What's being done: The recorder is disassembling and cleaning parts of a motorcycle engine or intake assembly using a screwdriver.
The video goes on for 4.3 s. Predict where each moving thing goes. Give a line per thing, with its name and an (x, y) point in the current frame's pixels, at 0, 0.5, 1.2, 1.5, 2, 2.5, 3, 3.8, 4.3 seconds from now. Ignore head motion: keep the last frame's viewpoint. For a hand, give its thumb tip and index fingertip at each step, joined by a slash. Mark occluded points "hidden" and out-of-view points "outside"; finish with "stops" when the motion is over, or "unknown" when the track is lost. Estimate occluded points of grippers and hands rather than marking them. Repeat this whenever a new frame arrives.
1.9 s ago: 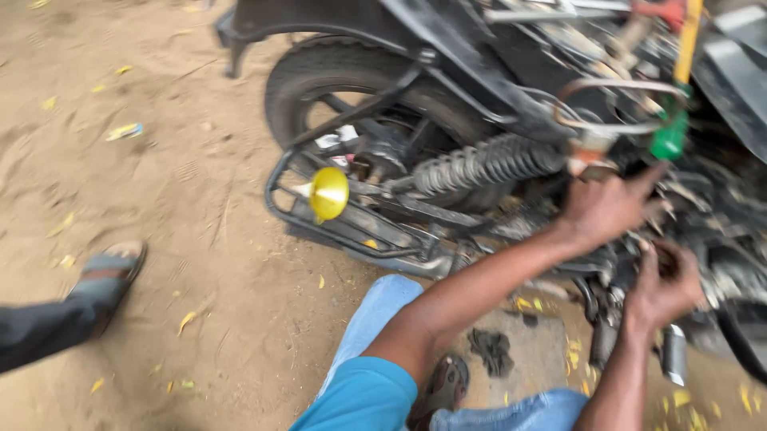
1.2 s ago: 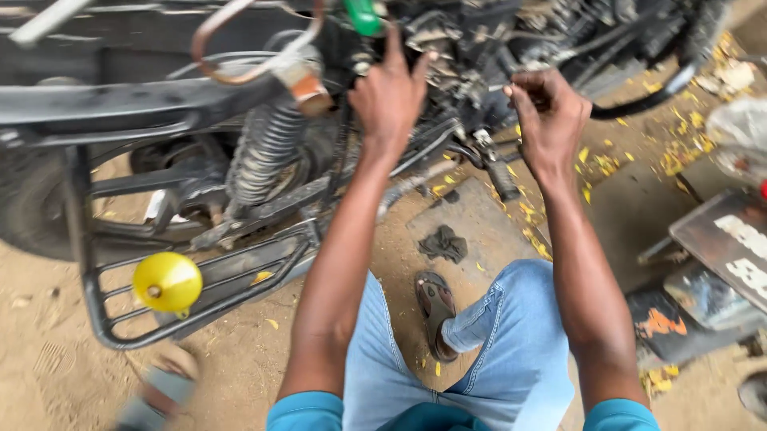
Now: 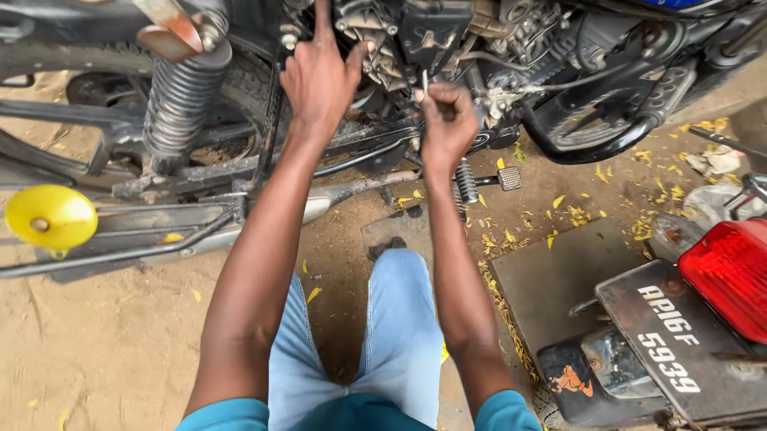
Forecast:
small silver screw: (424, 81) (416, 100) (420, 96) (418, 95) (403, 87) (416, 95) (419, 95) (415, 90) (410, 90)
left hand: (362, 44)/outside (370, 49)/(318, 1) (372, 55)/(316, 0) (365, 54)/outside (359, 53)/outside (377, 54)/(313, 1) (380, 53)/outside (375, 50)/outside (373, 49)/outside
right hand: (417, 94)/(426, 98) (412, 109)/(420, 108) (418, 104)/(425, 105) (413, 107)/(420, 105) (406, 92)/(409, 93) (426, 99)/(426, 94) (423, 100)/(425, 99) (419, 94)/(423, 91) (415, 92)/(417, 101)

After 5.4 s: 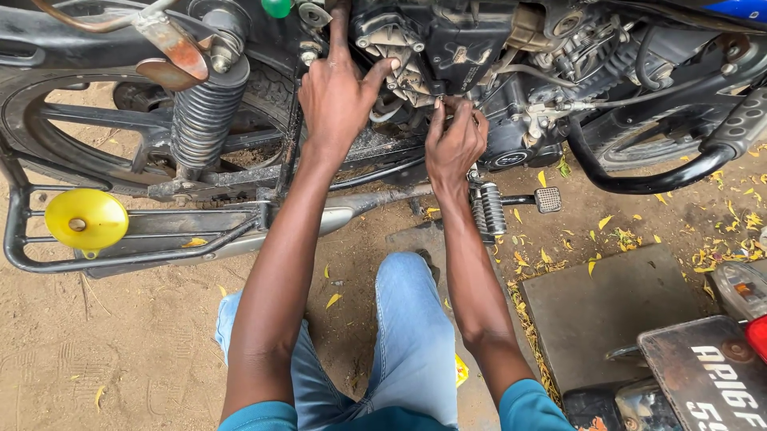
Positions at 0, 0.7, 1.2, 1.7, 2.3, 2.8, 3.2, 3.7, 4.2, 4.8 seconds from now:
long yellow screwdriver with green handle: (276, 7) (276, 7) (276, 7) (276, 7) (276, 7) (276, 7) (276, 7) (276, 7) outside outside
left hand: (391, 61)/(331, 3) (397, 59)/outside (393, 58)/(334, 2) (398, 60)/outside (402, 59)/(395, 4) (399, 56)/(400, 8) (401, 56)/(401, 3) (396, 60)/(393, 10) (364, 61)/(372, 55) (375, 65)/(373, 52)
right hand: (442, 102)/(448, 98) (443, 97)/(447, 102) (442, 103)/(450, 98) (447, 96)/(452, 107) (451, 92)/(456, 102) (444, 94)/(452, 101) (448, 92)/(450, 100) (390, 102)/(387, 108) (230, 15)/outside (256, 32)/outside

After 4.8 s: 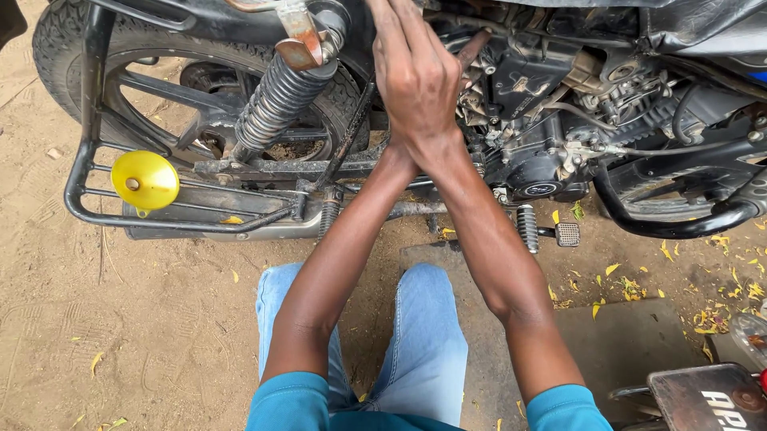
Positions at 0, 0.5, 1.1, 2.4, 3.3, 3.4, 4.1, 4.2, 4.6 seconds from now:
long yellow screwdriver with green handle: (396, 9) (395, 13) (429, 96) (473, 209) (498, 207) (498, 206) stops
left hand: (450, 85)/(448, 73) (466, 92)/(471, 46) (460, 74)/(481, 32) (451, 82)/(476, 46) (473, 104)/(481, 95) (472, 103)/(482, 96) (486, 105)/(492, 94) stops
right hand: (385, 38)/(378, 9) (382, 71)/(373, 49) (420, 224)/(427, 214) (490, 299)/(482, 282) (499, 286)/(514, 268) (500, 282)/(516, 265) (500, 275)/(513, 257) stops

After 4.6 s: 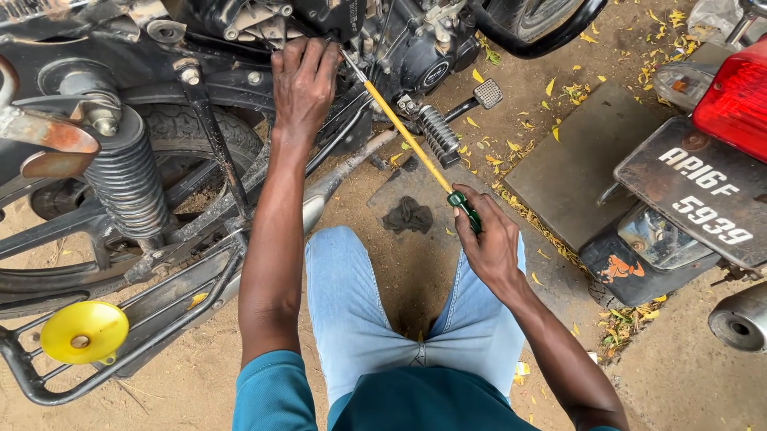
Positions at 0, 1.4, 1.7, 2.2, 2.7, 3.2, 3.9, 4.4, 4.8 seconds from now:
long yellow screwdriver with green handle: (411, 141) (403, 149) (404, 154) (404, 167) (417, 164) (410, 171) (411, 168) (409, 162) (411, 168)
left hand: (337, 58)/(334, 45) (338, 60)/(345, 48) (342, 59)/(352, 48) (345, 58)/(352, 49) (346, 64)/(355, 51) (346, 62)/(353, 54) (344, 64)/(354, 53) (345, 63)/(352, 52) (341, 61)/(349, 48)
right hand: (457, 209)/(458, 185) (451, 216)/(462, 203) (447, 222)/(459, 211) (434, 217)/(429, 217) (446, 219)/(450, 201) (440, 212)/(440, 199) (445, 200)/(440, 190) (449, 214)/(438, 206) (448, 203)/(442, 197)

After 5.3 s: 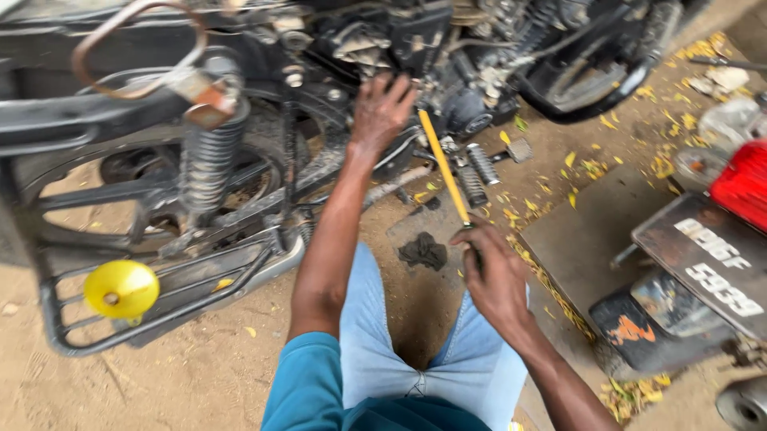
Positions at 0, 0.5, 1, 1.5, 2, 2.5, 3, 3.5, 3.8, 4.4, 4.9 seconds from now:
long yellow screwdriver with green handle: (451, 184) (461, 187) (459, 183) (466, 184) (464, 182) (470, 176) (466, 172) (465, 174) (460, 174) (465, 174) (468, 167)
left hand: (406, 98)/(412, 92) (404, 92)/(411, 85) (402, 90)/(402, 91) (406, 90)/(411, 83) (407, 87)/(408, 85) (407, 85)/(408, 83) (408, 84)/(410, 81) (409, 84)/(409, 82) (411, 85)/(409, 83) (409, 87)/(406, 70) (402, 86)/(407, 71)
right hand: (473, 248)/(463, 235) (489, 232)/(487, 231) (484, 259)/(471, 231) (486, 239)/(482, 223) (495, 263)/(473, 229) (482, 238)/(487, 217) (505, 254)/(495, 198) (503, 256)/(490, 202) (498, 252)/(488, 204) (492, 240)/(491, 209) (503, 244)/(498, 197)

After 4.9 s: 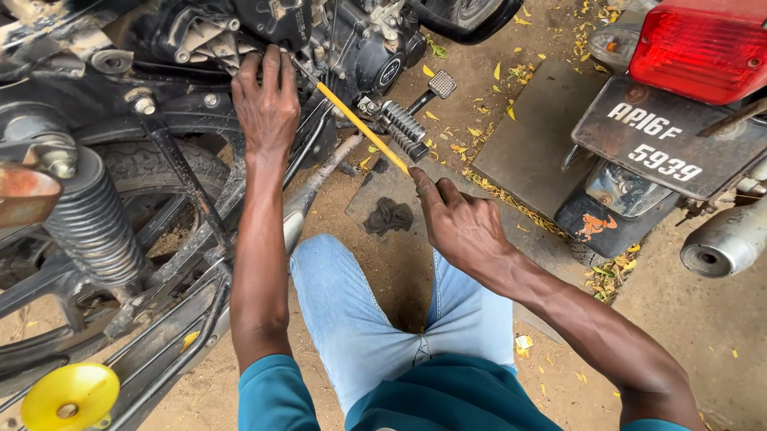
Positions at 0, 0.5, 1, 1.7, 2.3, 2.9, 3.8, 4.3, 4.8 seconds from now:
long yellow screwdriver with green handle: (376, 141) (378, 146) (374, 146) (376, 142) (370, 165) (395, 35) (402, 38) (406, 43) (409, 47)
left hand: (284, 72)/(282, 54) (287, 70)/(285, 53) (287, 70)/(282, 55) (287, 70)/(283, 57) (280, 72)/(277, 59) (282, 76)/(290, 56) (311, 131)/(312, 107) unknown
right hand: (440, 209)/(418, 163) (418, 201)/(414, 182) (433, 207)/(409, 162) (412, 197)/(408, 161) (407, 221)/(393, 209) (399, 133)/(404, 120) (406, 135)/(409, 122) (410, 133)/(413, 121) (408, 128)/(413, 115)

